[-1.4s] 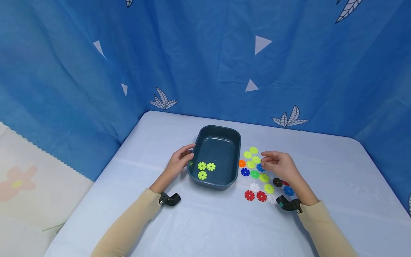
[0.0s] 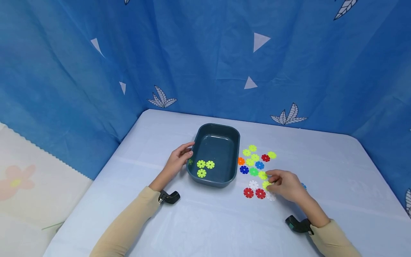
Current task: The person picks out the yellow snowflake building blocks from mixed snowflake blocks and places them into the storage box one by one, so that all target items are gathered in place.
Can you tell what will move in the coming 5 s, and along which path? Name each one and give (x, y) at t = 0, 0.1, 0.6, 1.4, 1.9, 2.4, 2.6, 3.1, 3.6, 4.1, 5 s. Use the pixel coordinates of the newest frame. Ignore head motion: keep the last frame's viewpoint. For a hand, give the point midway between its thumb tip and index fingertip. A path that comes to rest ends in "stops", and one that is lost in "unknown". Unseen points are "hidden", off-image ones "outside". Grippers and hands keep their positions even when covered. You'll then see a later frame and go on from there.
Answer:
yellow snowflake block: (267, 186) (267, 185) (266, 185) (268, 185) (270, 185) (271, 176) (270, 177) (265, 175) (259, 169) (247, 160) (218, 151)
right hand: (268, 183) (266, 184) (265, 186) (264, 190) (264, 189) (267, 178) (268, 177) (266, 176) (258, 169) (246, 161) (218, 151)

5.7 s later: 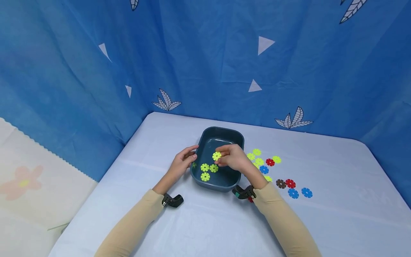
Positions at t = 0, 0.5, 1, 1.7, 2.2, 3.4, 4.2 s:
yellow snowflake block: (217, 156) (217, 158) (217, 158) (214, 160) (210, 161) stops
right hand: (216, 156) (216, 158) (216, 159) (214, 157) (213, 155) (261, 145) (265, 155)

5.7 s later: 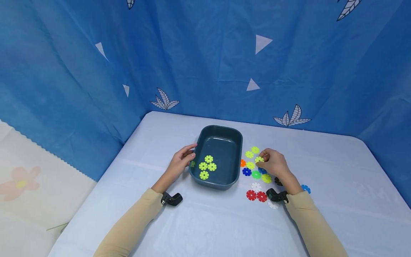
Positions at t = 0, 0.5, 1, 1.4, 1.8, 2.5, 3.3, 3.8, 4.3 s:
yellow snowflake block: (259, 159) (262, 159) (260, 161) (258, 159) (257, 158) (254, 156) (237, 148) (221, 151) (215, 159)
right hand: (260, 161) (261, 159) (260, 159) (258, 156) (257, 157) (254, 156) (237, 149) (220, 152) (213, 161)

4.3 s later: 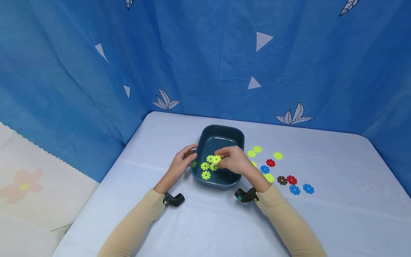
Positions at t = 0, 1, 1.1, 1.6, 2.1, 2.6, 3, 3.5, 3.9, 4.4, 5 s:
yellow snowflake block: (216, 159) (215, 173) stops
right hand: (214, 160) (213, 174) (213, 175) (212, 172) (211, 176) (214, 175) (216, 173) (227, 146) (267, 140) (276, 160) (269, 179)

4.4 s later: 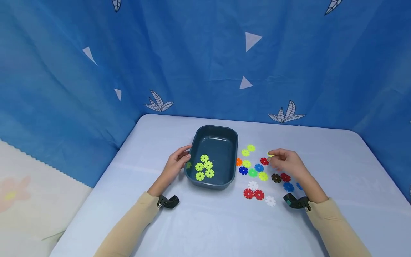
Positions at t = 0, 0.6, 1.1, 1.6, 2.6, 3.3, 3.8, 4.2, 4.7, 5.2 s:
yellow snowflake block: (263, 176) (263, 175) (263, 175) (264, 173) (265, 166) (265, 164) (259, 157) (252, 154) (233, 152) (214, 150)
right hand: (269, 158) (263, 178) (263, 180) (266, 174) (264, 167) (262, 165) (257, 158) (250, 154) (231, 152) (211, 151)

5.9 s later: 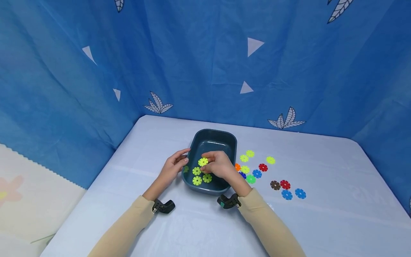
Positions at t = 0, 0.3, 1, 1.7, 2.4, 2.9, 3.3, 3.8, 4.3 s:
yellow snowflake block: (203, 162) (205, 161) (211, 161) (211, 162) (208, 162) (207, 164) (206, 164) stops
right hand: (200, 163) (203, 162) (211, 162) (211, 162) (208, 161) (204, 164) (204, 165) (204, 165) (202, 157)

